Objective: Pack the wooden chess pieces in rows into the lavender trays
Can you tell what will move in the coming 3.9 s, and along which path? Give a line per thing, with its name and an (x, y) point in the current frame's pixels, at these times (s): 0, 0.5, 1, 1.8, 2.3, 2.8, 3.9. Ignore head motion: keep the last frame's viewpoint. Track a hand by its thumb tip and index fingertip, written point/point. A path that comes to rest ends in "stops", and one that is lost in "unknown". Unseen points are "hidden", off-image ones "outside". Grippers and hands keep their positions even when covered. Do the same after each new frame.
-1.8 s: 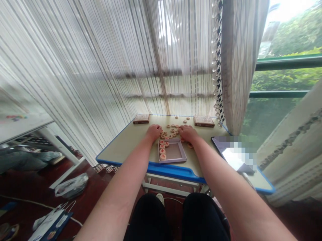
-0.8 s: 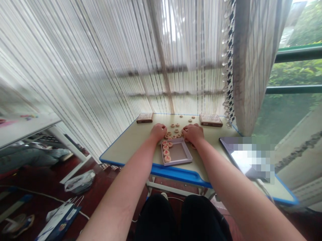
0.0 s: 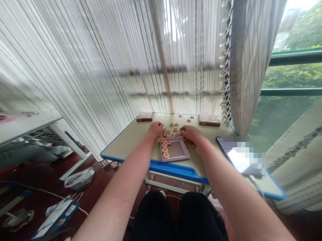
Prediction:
right hand: (183, 131)/(181, 130) (186, 130)/(185, 130) (176, 133)/(175, 130) (172, 141)/(168, 139) (170, 141)/(167, 138) (173, 141)/(167, 137) (170, 143)/(168, 141)

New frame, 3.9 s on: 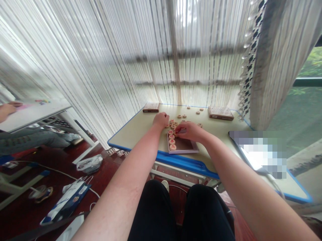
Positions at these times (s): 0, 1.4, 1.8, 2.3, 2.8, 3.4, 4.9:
round wooden chess piece with red character: (201, 109) (197, 108) (190, 108) (189, 134) (183, 137) hidden hidden
left hand: (167, 116)/(167, 118) (171, 109)/(171, 111) (172, 109)/(171, 113) (172, 112)/(170, 114) (173, 114)/(171, 116) (175, 115)/(171, 116) (175, 117)/(171, 117)
right hand: (178, 134)/(176, 132) (196, 111)/(197, 110) (191, 112)/(189, 109) (186, 135)/(182, 134) (188, 128)/(181, 126) (175, 134)/(174, 134) (174, 135)/(174, 133)

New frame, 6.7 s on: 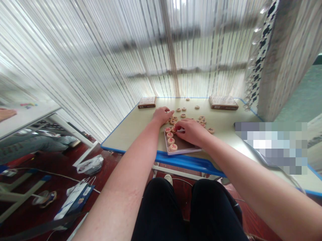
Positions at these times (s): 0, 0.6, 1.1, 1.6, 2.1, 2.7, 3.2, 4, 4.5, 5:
round wooden chess piece with red character: hidden hidden (183, 134) (182, 136) (181, 138) (178, 137) (176, 136) stops
right hand: (178, 131)/(176, 131) (182, 129)/(179, 127) (183, 134)/(183, 133) (185, 137)/(184, 132) (181, 140)/(184, 137) (180, 139)/(181, 138) (179, 138)/(177, 138) (178, 138)/(177, 138) (174, 131)/(173, 129) (176, 129)/(175, 125)

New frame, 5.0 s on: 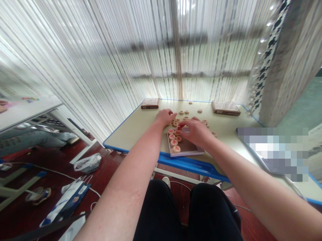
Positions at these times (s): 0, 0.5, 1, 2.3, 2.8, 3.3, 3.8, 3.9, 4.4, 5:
round wooden chess piece: hidden hidden hidden (204, 128) (206, 128) (196, 132) (187, 141) (185, 141) (183, 139) (184, 137)
left hand: (177, 113)/(172, 115) (177, 114)/(172, 115) (177, 114)/(172, 115) (177, 112)/(172, 115) (176, 111)/(172, 115) (173, 112)/(170, 114) (167, 122)/(167, 120) (168, 122)/(167, 120) (167, 123)/(166, 122) (167, 123)/(167, 123)
right hand: (180, 131)/(179, 127) (178, 133)/(177, 132) (178, 134)/(177, 132) (202, 120)/(199, 118) (204, 131)/(202, 129) (194, 133)/(191, 131) (188, 139)/(187, 139) (185, 140)/(184, 139) (182, 141)/(179, 140) (182, 141)/(178, 133)

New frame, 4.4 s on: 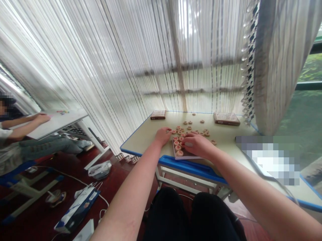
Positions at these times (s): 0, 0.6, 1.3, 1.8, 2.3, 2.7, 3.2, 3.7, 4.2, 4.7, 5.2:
round wooden chess piece: (184, 144) (186, 143) (186, 141) (187, 138) (188, 134) (187, 132) (187, 132) (187, 132) hidden hidden hidden
round wooden chess piece with red character: hidden hidden hidden hidden (174, 132) (174, 132) (174, 132) (174, 131) (173, 129) (177, 130) (190, 149)
left hand: (172, 131)/(172, 131) (172, 131)/(172, 132) (172, 131)/(172, 131) (173, 131)/(172, 132) (173, 131)/(172, 132) (172, 131)/(172, 132) (173, 131)/(172, 132) (172, 131)/(173, 130) (173, 130)/(173, 128) (181, 133)/(178, 128) (168, 132)/(168, 130)
right hand: (184, 145)/(182, 145) (185, 146)/(181, 140) (187, 145)/(183, 139) (189, 141)/(187, 137) (188, 139)/(186, 137) (185, 138)/(184, 127) (184, 138)/(182, 130) (185, 138)/(182, 131) (188, 132)/(184, 125) (182, 129)/(180, 130) (192, 148)/(194, 151)

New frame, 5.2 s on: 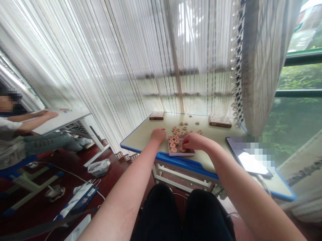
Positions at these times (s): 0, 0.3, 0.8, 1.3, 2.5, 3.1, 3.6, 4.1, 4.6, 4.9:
round wooden chess piece with red character: (183, 147) (180, 149) (178, 146) stops
left hand: (164, 132)/(165, 130) (166, 132)/(166, 129) (165, 131)/(165, 129) (165, 131)/(165, 129) (178, 153)/(178, 150) (173, 148)/(174, 146) (172, 147)/(174, 148) (172, 143)/(173, 144) (165, 135)/(166, 135) (163, 134)/(165, 134)
right hand: (184, 146)/(186, 149) (185, 151)/(184, 151) (183, 150)/(180, 150) (181, 151)/(179, 150) (180, 151)/(180, 150) (181, 150)/(182, 149) (179, 148)/(181, 147) stops

